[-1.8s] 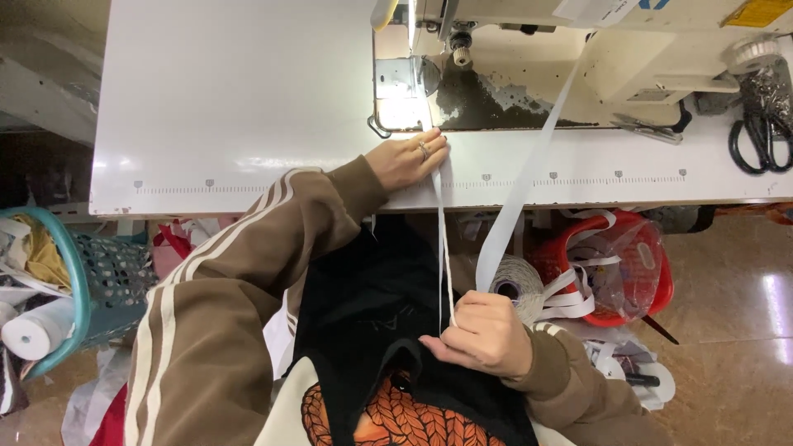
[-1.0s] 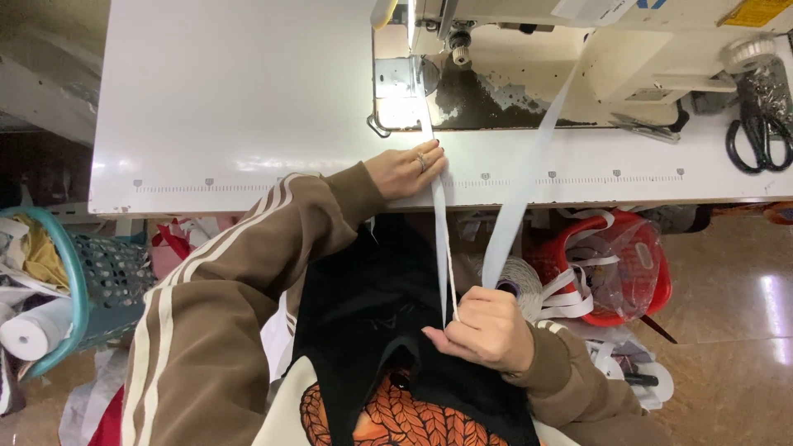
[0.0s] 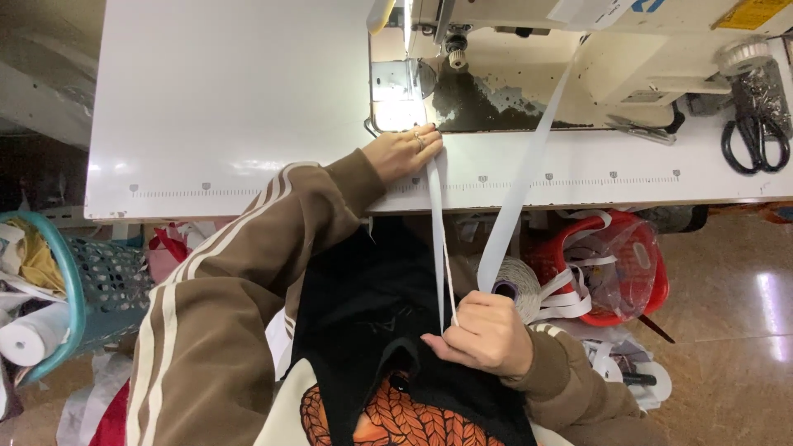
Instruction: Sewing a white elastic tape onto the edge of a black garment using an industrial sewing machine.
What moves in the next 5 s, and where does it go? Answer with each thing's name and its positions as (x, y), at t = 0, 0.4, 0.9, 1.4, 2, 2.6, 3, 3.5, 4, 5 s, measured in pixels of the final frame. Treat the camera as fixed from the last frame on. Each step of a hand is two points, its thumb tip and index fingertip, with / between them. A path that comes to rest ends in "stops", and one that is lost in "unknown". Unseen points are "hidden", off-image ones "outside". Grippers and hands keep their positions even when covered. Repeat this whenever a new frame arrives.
white fabric tape: (491, 263) (485, 263) (490, 258) (491, 245) (509, 205) (449, 237) (452, 224) (515, 201) (486, 270) (431, 260)
thin white cord: (450, 279) (442, 279) (451, 272) (460, 270) (494, 164) (459, 232) (460, 212) (489, 208) (489, 249) (509, 235)
left hand: (419, 148)/(441, 142) (428, 176)/(448, 165) (422, 143)/(447, 135) (425, 155)/(446, 147) (423, 107)/(434, 99) (435, 146)/(447, 138) (422, 145)/(448, 111) (564, 277)/(566, 264) (440, 199)/(451, 187) (456, 283)/(450, 283)
right hand: (423, 332)/(470, 344) (413, 333)/(456, 342) (423, 322)/(468, 336) (436, 319)/(477, 330) (506, 232)/(528, 249) (435, 268)/(466, 279) (442, 247)/(473, 253) (514, 215)/(531, 242) (488, 307)/(511, 313) (541, 286)/(531, 277)

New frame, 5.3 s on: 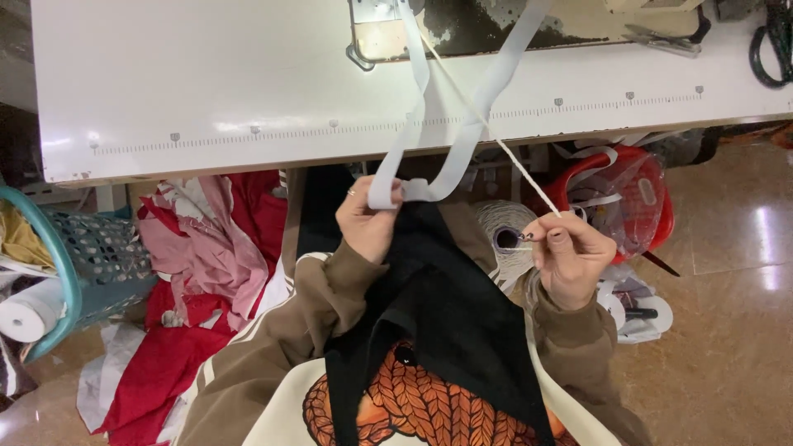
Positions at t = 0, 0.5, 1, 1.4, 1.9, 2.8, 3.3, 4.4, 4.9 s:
white fabric tape: (415, 190) (446, 241) (501, 252) (516, 242) (520, 230) (511, 222) (497, 218) (500, 195) (509, 213)
thin white cord: (523, 171) (472, 194) (467, 259) (478, 236) (476, 233) (472, 224) (461, 227) (467, 219) (460, 212)
left hand: (404, 191)/(398, 189) (468, 270)/(470, 253) (418, 124)/(426, 115) (433, 97)/(436, 90) (414, 77)/(436, 66) (400, 61)/(430, 50) (424, 82)/(435, 77) (428, 84)/(436, 79) (418, 79)/(437, 58)
right hand: (555, 225)/(541, 221) (465, 280)/(467, 236) (446, 322)/(493, 336) (457, 294)/(477, 309) (454, 292)/(494, 306) (449, 285)/(491, 298) (437, 277)/(471, 286) (444, 273)/(491, 286) (440, 270)/(475, 281)

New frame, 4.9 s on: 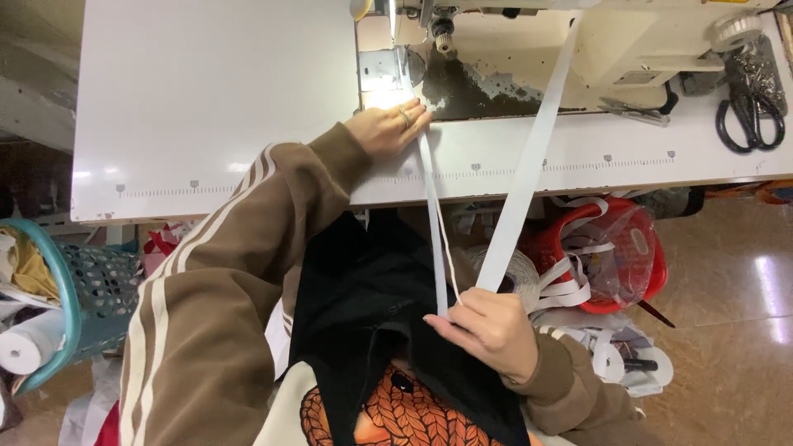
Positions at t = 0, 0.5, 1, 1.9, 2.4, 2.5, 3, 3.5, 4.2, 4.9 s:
white fabric tape: (494, 263) (486, 263) (481, 267) (472, 265) (482, 270) (475, 273) (468, 273) (480, 266) (487, 259) (471, 269)
thin white cord: (450, 260) (449, 275) (443, 280) (449, 279) (439, 284) (438, 284) (436, 284) (441, 269) (456, 265) (431, 274)
left hand: (414, 139)/(431, 122) (413, 140)/(432, 135) (419, 145)/(434, 138) (426, 154)/(434, 144) (420, 141)/(434, 134) (419, 139)/(433, 134) (395, 120)/(428, 114) (404, 141)/(434, 135) (413, 136)/(435, 125) (422, 146)/(436, 138)
right hand: (429, 315)/(461, 327) (426, 329)/(463, 335) (420, 334)/(448, 338) (423, 326)/(457, 337) (415, 334)/(449, 344) (414, 334)/(452, 347) (412, 333)/(451, 342) (420, 328)/(454, 336) (440, 308)/(474, 323) (408, 327)/(438, 336)

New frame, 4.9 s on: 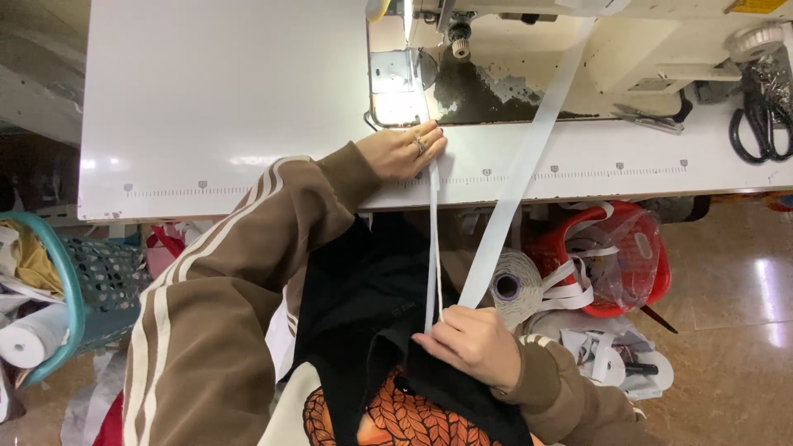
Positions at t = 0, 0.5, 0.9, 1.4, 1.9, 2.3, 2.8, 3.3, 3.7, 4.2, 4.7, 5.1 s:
white fabric tape: (480, 275) (495, 272) (495, 271) (498, 269) (488, 277) (484, 261) (569, 155) (486, 261) (487, 269) (495, 266) (492, 269) (509, 241)
thin white cord: (439, 279) (449, 272) (462, 279) (465, 275) (449, 292) (458, 272) (575, 240) (468, 273) (463, 275) (476, 267) (459, 277) (462, 238)
left hand: (431, 148)/(446, 141) (411, 130)/(443, 123) (419, 136)/(445, 130) (411, 132)/(446, 124) (433, 153)/(449, 144) (434, 149)/(441, 146) (413, 104)/(429, 99) (437, 157)/(448, 150) (438, 146)/(446, 140) (415, 131)/(439, 120) (434, 156)/(447, 150) (435, 146)/(446, 135)
right hand: (415, 333)/(445, 342) (427, 338)/(457, 343) (440, 335)/(477, 345) (442, 329)/(475, 338) (425, 340)/(463, 350) (436, 317)/(463, 327) (588, 181)/(601, 195) (445, 315)/(478, 331) (440, 323)/(470, 338) (454, 326)/(481, 336) (434, 323)/(461, 331) (444, 281)/(460, 290)

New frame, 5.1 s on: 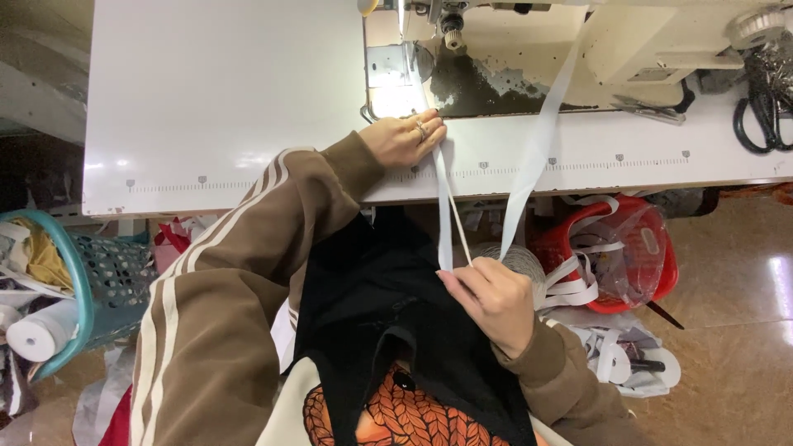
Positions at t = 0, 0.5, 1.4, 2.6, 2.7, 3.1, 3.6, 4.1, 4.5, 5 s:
white fabric tape: (508, 233) (524, 189) (489, 167) (434, 255) (429, 247) (433, 242) (468, 304) (457, 324) (483, 312) (504, 296)
thin white cord: (461, 230) (455, 172) (445, 149) (474, 166) (472, 173) (472, 182) (482, 302) (463, 342) (492, 300) (466, 287)
left hand: (434, 140)/(445, 129) (423, 108)/(434, 101) (441, 149)/(413, 125) (387, 223)/(411, 213) (427, 231)/(412, 203) (412, 242)/(414, 226) (435, 271)/(444, 246) (434, 180)/(442, 171) (407, 145)/(437, 132) (402, 134)/(438, 117)
right hand: (442, 273)/(458, 282) (443, 213)/(455, 226) (445, 184)/(443, 188) (508, 189)/(493, 178) (503, 196)/(487, 187) (500, 217)/(482, 196) (468, 348)/(480, 351) (441, 396)/(482, 412) (469, 360)/(509, 379) (441, 360)/(482, 381)

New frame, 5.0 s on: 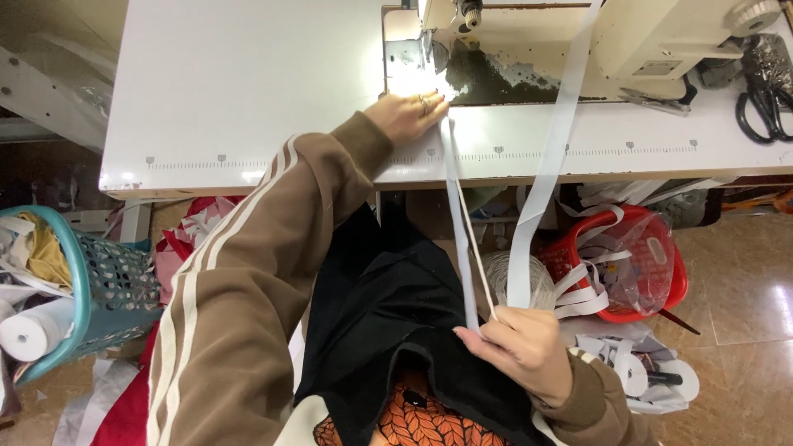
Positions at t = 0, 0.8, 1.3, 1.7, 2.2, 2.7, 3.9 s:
white fabric tape: (519, 273) (520, 247) (528, 253) (529, 253) (522, 254) stops
left hand: (413, 125)/(448, 107) (435, 136)/(451, 121) (419, 124)/(451, 112) (419, 116)/(451, 105) (442, 133)/(457, 127) (425, 137)/(455, 130) (425, 123)/(448, 104)
right hand: (459, 329)/(502, 349) (442, 315)/(487, 327) (456, 318)/(506, 327) (459, 317)/(513, 329) (448, 315)/(496, 331) (437, 324)/(489, 337) (440, 311)/(486, 329)

